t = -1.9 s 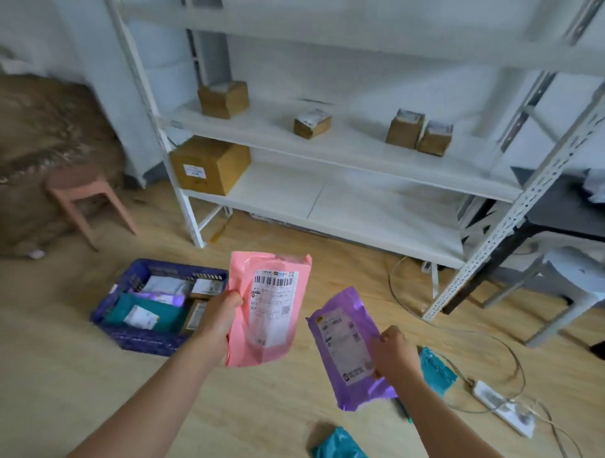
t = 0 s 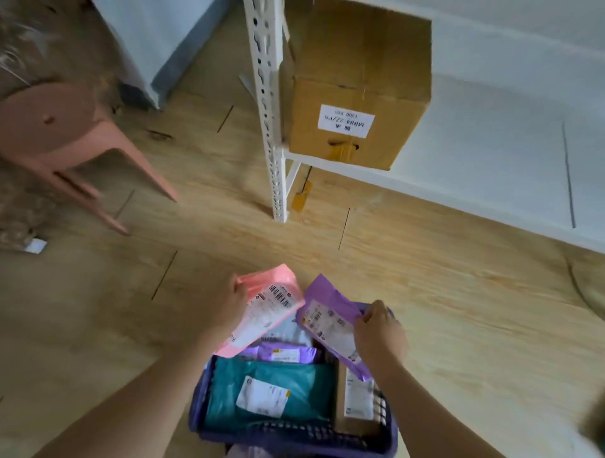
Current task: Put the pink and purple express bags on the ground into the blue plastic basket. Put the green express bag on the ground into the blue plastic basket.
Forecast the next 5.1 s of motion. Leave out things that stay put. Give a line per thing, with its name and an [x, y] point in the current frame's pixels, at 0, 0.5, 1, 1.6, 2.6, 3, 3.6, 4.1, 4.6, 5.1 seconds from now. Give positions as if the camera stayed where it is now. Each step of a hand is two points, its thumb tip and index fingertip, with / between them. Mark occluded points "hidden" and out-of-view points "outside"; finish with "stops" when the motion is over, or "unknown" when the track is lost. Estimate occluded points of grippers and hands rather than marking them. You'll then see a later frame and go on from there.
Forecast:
pink express bag: [262, 308] [255, 329] [254, 330] [247, 327] [262, 332] [262, 332] hidden hidden hidden hidden
purple express bag: [333, 326] [310, 334] [297, 339] [293, 334] [303, 343] [303, 343] hidden hidden hidden hidden
left hand: [240, 280]/[247, 290] [231, 317]/[230, 319] [242, 316]/[230, 304] [263, 370]/[264, 316] [310, 334]/[328, 287] [486, 337]/[546, 283] unknown

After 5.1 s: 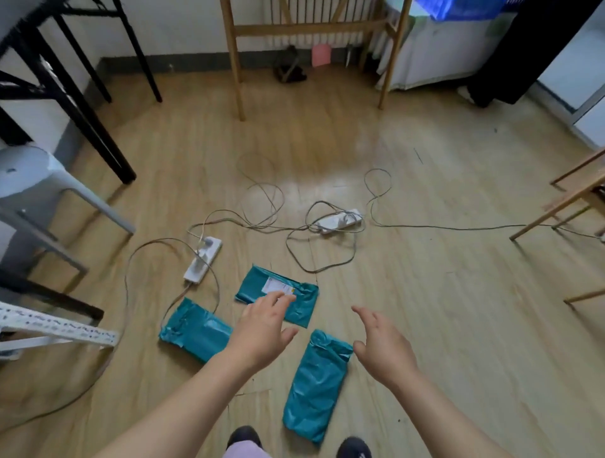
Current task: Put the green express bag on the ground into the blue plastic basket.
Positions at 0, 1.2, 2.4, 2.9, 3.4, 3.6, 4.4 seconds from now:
green express bag: [317, 384] [318, 360] [294, 320] [286, 305] [250, 299] [237, 320] outside
left hand: [300, 320]/[296, 287] [296, 321]/[293, 310] [280, 301]/[276, 301] [275, 297]/[272, 294] [233, 299]/[229, 290] [201, 330]/[187, 316] unknown
right hand: [357, 334]/[354, 297] [321, 336]/[320, 327] [302, 305]/[299, 310] [297, 308]/[294, 303] [282, 306]/[280, 304] [278, 323]/[274, 319] unknown

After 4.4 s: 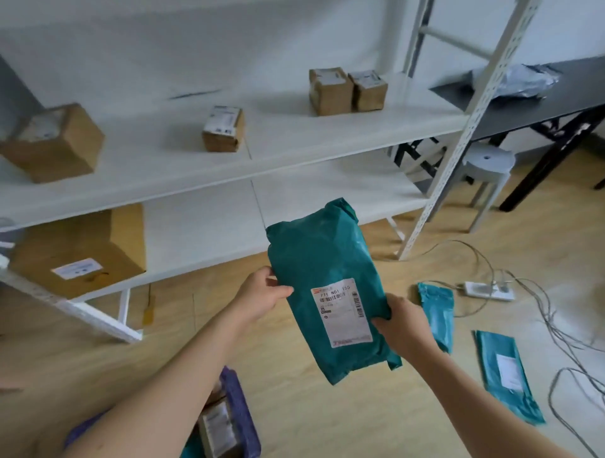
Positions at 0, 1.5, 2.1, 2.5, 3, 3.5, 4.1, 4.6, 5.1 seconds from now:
green express bag: [331, 288] [150, 441] [162, 440] [162, 445] [167, 443] [167, 443] hidden hidden hidden
left hand: [292, 288]/[287, 272] [83, 455]/outside outside/[103, 438] outside/[113, 427] [106, 455]/[108, 420] [134, 382]/[142, 350] [308, 331]/[322, 305] [473, 328]/[486, 302] [514, 267]/[514, 253]
right hand: [378, 316]/[378, 311] [144, 410]/[135, 399] [136, 449]/[134, 420] [151, 446]/[150, 414] [146, 430]/[145, 411] [160, 379]/[162, 355] [355, 344]/[368, 315] [545, 363]/[560, 334] [577, 289]/[582, 276]

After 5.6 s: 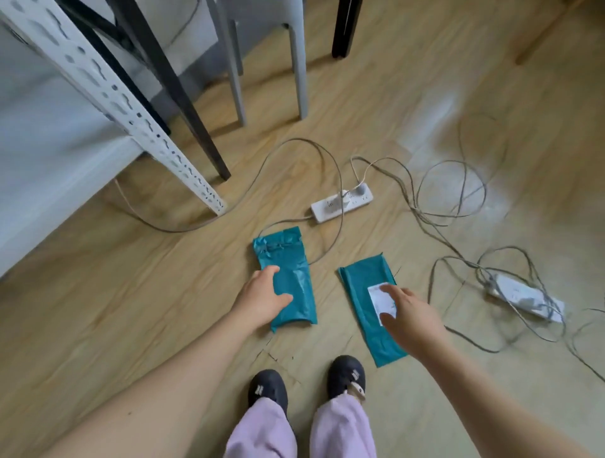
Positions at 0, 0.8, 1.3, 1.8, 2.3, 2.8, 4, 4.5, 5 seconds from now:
green express bag: [286, 277] [289, 281] [308, 281] [304, 277] [299, 266] [253, 184] hidden hidden hidden
green express bag: [376, 308] [379, 310] [365, 318] [354, 320] [349, 318] [348, 260] hidden hidden hidden
left hand: [291, 292]/[277, 263] [297, 280]/[275, 276] [309, 282]/[303, 280] [304, 281]/[295, 277] [296, 278]/[290, 267] [221, 221]/[204, 193] unknown
right hand: [384, 308]/[380, 279] [376, 300]/[384, 273] [369, 298]/[372, 296] [346, 314]/[360, 296] [348, 297]/[350, 290] [347, 228]/[336, 221] unknown

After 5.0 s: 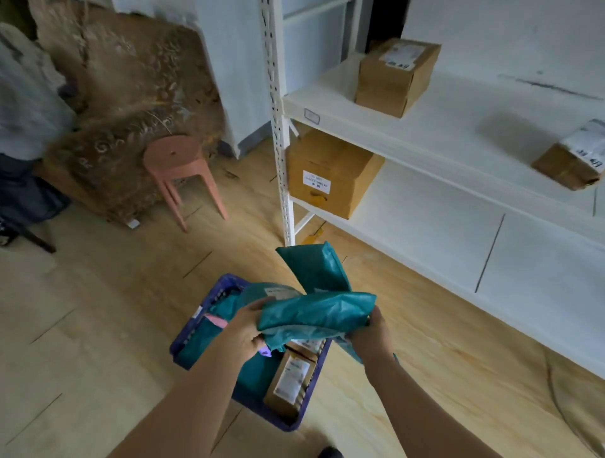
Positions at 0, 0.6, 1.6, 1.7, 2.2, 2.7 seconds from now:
green express bag: [307, 314] [234, 323] [231, 363] stops
green express bag: [323, 279] [282, 284] [251, 316] [247, 315] stops
left hand: [267, 312]/[278, 306] [222, 321]/[214, 300] [236, 312]/[228, 307] [231, 307]/[227, 296] [227, 346]/[240, 307] [217, 354]/[238, 316]
right hand: [350, 328]/[348, 314] [284, 282]/[283, 278] [255, 331]/[250, 323] [244, 335]/[239, 329] [247, 350]/[257, 318] [241, 348]/[257, 325]

